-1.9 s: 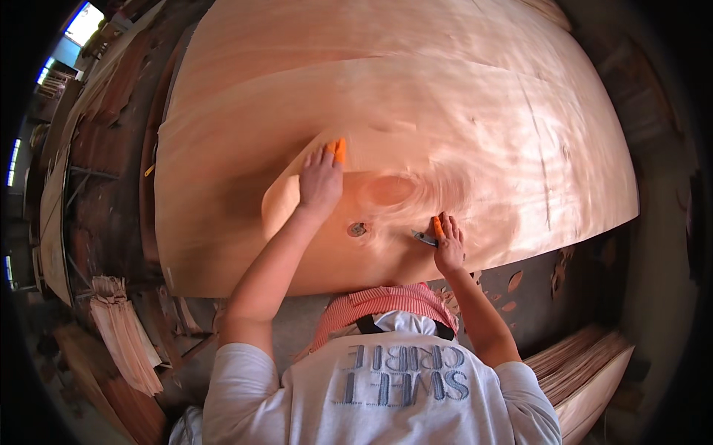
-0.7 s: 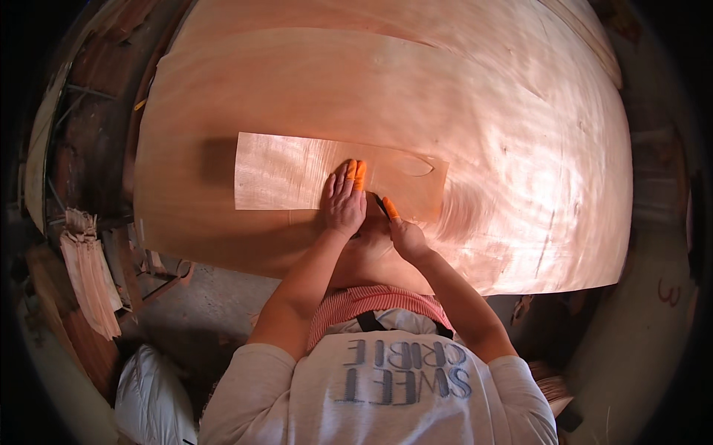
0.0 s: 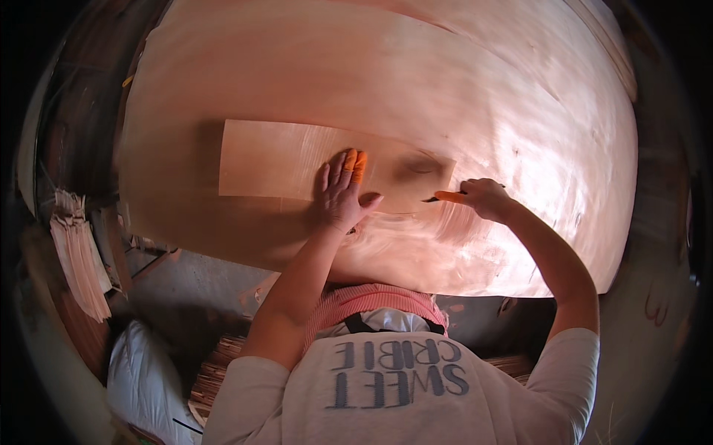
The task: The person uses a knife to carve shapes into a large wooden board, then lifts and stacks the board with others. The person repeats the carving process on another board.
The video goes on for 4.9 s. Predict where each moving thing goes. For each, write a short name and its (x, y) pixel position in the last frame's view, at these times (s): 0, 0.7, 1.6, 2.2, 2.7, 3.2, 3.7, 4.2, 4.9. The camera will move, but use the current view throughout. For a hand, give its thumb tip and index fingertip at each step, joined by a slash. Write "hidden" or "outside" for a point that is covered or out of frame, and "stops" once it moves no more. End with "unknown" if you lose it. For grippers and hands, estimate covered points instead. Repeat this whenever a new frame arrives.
black utility knife: (448, 197) (433, 214) (444, 205) (445, 234) (432, 248) (380, 222) (349, 228) (403, 220) (385, 225)
rectangular veneer strip: (336, 166) (339, 163) (335, 160) (330, 193) (325, 204) stops
left hand: (379, 195)/(361, 156) (379, 192)/(363, 153) (380, 192)/(363, 153) (307, 228)/(322, 208) (335, 244)/(332, 212) (325, 210)/(314, 184) (324, 208)/(315, 184) (337, 219)/(314, 185) (340, 220)/(315, 184)
right hand: (473, 195)/(438, 195) (435, 229)/(439, 229) (433, 213)/(439, 203) (431, 247)/(435, 240) (425, 255)/(428, 249) (380, 233)/(380, 219) (358, 245)/(352, 238) (431, 220)/(396, 219) (393, 235)/(393, 223)

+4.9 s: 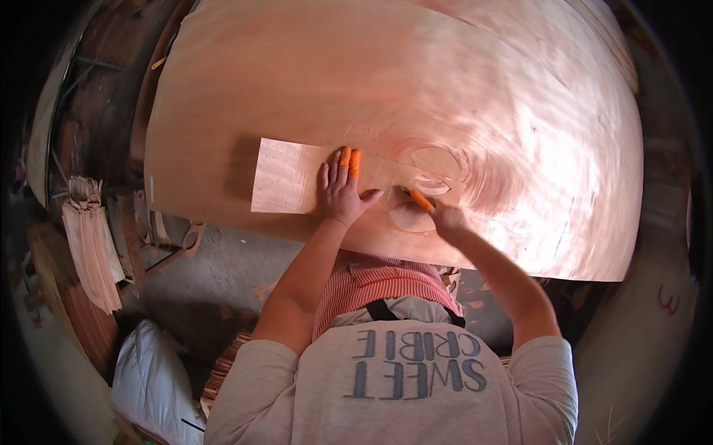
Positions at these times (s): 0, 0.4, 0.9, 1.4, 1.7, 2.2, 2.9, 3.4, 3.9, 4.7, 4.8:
black utility knife: (419, 199) (440, 224) (435, 224) (421, 202) (420, 201) (419, 202) (418, 203) (460, 230) (598, 289) (684, 296) hidden
rectangular veneer strip: (355, 185) (363, 188) (363, 190) (349, 189) (354, 193) (397, 190) (565, 45) stops
left hand: (378, 190)/(356, 153) (376, 191)/(355, 154) (377, 191)/(355, 154) (321, 225)/(329, 186) (307, 222)/(319, 195) (280, 174)/(289, 165) (379, 226)/(385, 192) (383, 233)/(385, 196) (362, 228)/(371, 192) (366, 222)/(367, 184) (370, 218)/(372, 182)
right hand: (427, 208)/(426, 198) (438, 233)/(456, 206) (422, 221)/(417, 221) (414, 194)/(404, 197) (411, 194)/(400, 197) (413, 197)/(404, 197) (408, 193)/(401, 197) (459, 217)/(450, 215) (605, 281)/(605, 273) unknown

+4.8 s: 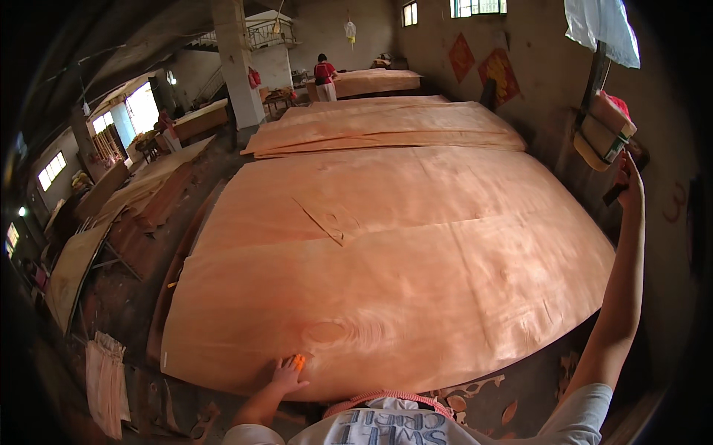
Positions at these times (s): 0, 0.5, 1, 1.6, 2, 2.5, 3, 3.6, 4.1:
black utility knife: (619, 186) (623, 177) (617, 196) (558, 287) (598, 243) (588, 243) (573, 271) (553, 295) (467, 362)
white tape strip: hidden hidden hidden (611, 212) (586, 242) (570, 261) (590, 239) (529, 333) (468, 390)
right hand: (628, 154)/(622, 153) (627, 151)/(621, 146) (619, 175)/(618, 171) (555, 284)/(552, 281) (601, 221)/(595, 213) (593, 219)/(587, 214) (594, 234)/(590, 230) (555, 273)/(553, 275) (461, 351)/(456, 352)

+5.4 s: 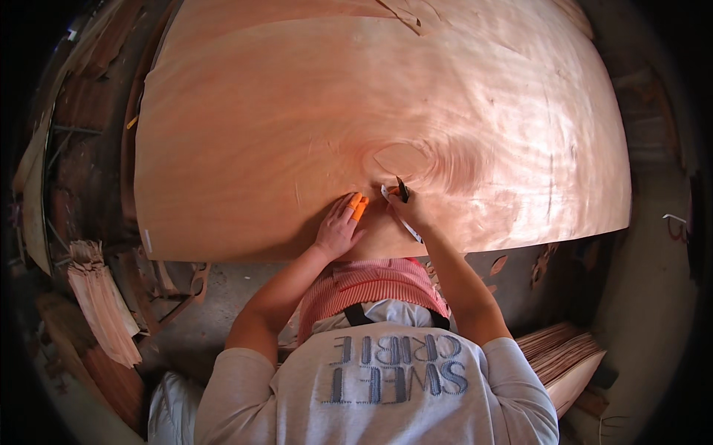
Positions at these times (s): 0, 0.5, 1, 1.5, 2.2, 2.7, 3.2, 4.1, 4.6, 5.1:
black utility knife: (403, 192) (394, 188) (412, 214) (444, 205) (372, 197) (370, 199) (418, 250) (432, 262) (598, 247) (687, 232)
white tape strip: (399, 214) (381, 200) (387, 203) (377, 194) stops
white tape strip: hidden hidden hidden (428, 202) (351, 192) (345, 188) (350, 202) (350, 203) stops
white tape strip: hidden hidden hidden hidden hidden hidden hidden hidden (681, 211) (674, 225)
left hand: (362, 230)/(361, 201) (369, 227)/(366, 199) (378, 234)/(386, 202) (373, 234)/(377, 204) (346, 226)/(346, 200) (348, 226)/(346, 197) (353, 247)/(358, 223) (357, 255)/(364, 225) (361, 224)/(355, 195) (415, 270)/(412, 246)
right hand: (387, 195)/(388, 198) (382, 195)/(384, 197) (402, 219)/(404, 221) (437, 211)/(439, 213) (357, 198)/(359, 205) (356, 202)/(360, 205) (411, 235)/(401, 240) (428, 252)/(414, 254) (596, 233)/(587, 231) (692, 223)/(691, 212)

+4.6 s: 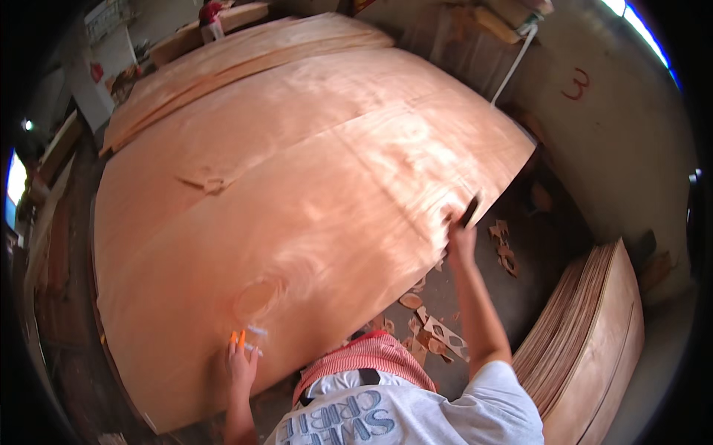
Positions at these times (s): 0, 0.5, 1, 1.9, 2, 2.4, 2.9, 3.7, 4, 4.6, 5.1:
black utility knife: (467, 216) (540, 79) (534, 81) (526, 85) (518, 73) (543, 78) (507, 102) (329, 281) (309, 304) (308, 314) (316, 299)
white tape strip: (507, 78) (519, 98) (520, 59) (483, 73) (499, 77) (519, 105) (494, 113) (328, 298) (316, 325) (304, 323) (310, 310)
left hand: (258, 354)/(242, 337) (315, 365)/(303, 350) (320, 357)/(307, 345) (299, 360)/(290, 346) (303, 357)/(295, 343) (309, 362)/(300, 348) (308, 361)/(300, 349) (332, 313)/(325, 308) (312, 332)/(311, 330) (276, 324)/(267, 312) (288, 322)/(275, 302)
right hand: (452, 209)/(443, 216) (532, 65)/(523, 60) (524, 73)/(517, 68) (522, 67)/(517, 63) (511, 56)/(501, 53) (535, 64)/(525, 58) (513, 81)/(504, 75) (328, 293)/(323, 286) (304, 320)/(306, 316) (304, 328)/(308, 329) (310, 311)/(311, 313)

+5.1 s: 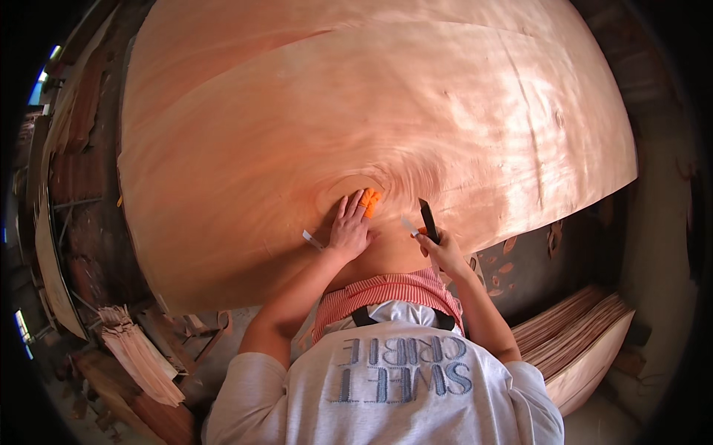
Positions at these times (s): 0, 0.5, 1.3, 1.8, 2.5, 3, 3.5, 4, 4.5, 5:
black utility knife: (430, 224) (403, 198) (434, 188) (344, 184) (372, 169) (369, 173) (397, 170) (409, 205) (435, 212) (436, 212)
white tape strip: (410, 227) (383, 190) stops
left hand: (378, 231)/(372, 201) (377, 225)/(372, 196) (381, 223)/(380, 192) (337, 227)/(317, 203) (346, 207)/(337, 189) (357, 201)/(358, 179) (360, 201)/(359, 180) (378, 242)/(376, 214) (325, 217)/(300, 188) (394, 233)/(385, 201)
right hand: (418, 236)/(416, 236) (391, 201)/(393, 208) (427, 201)/(428, 205) (345, 202)/(350, 203) (365, 182)/(367, 188) (370, 183)/(375, 187) (397, 184)/(401, 188) (400, 201)/(398, 213) (428, 203)/(422, 215) (428, 204)/(421, 215)

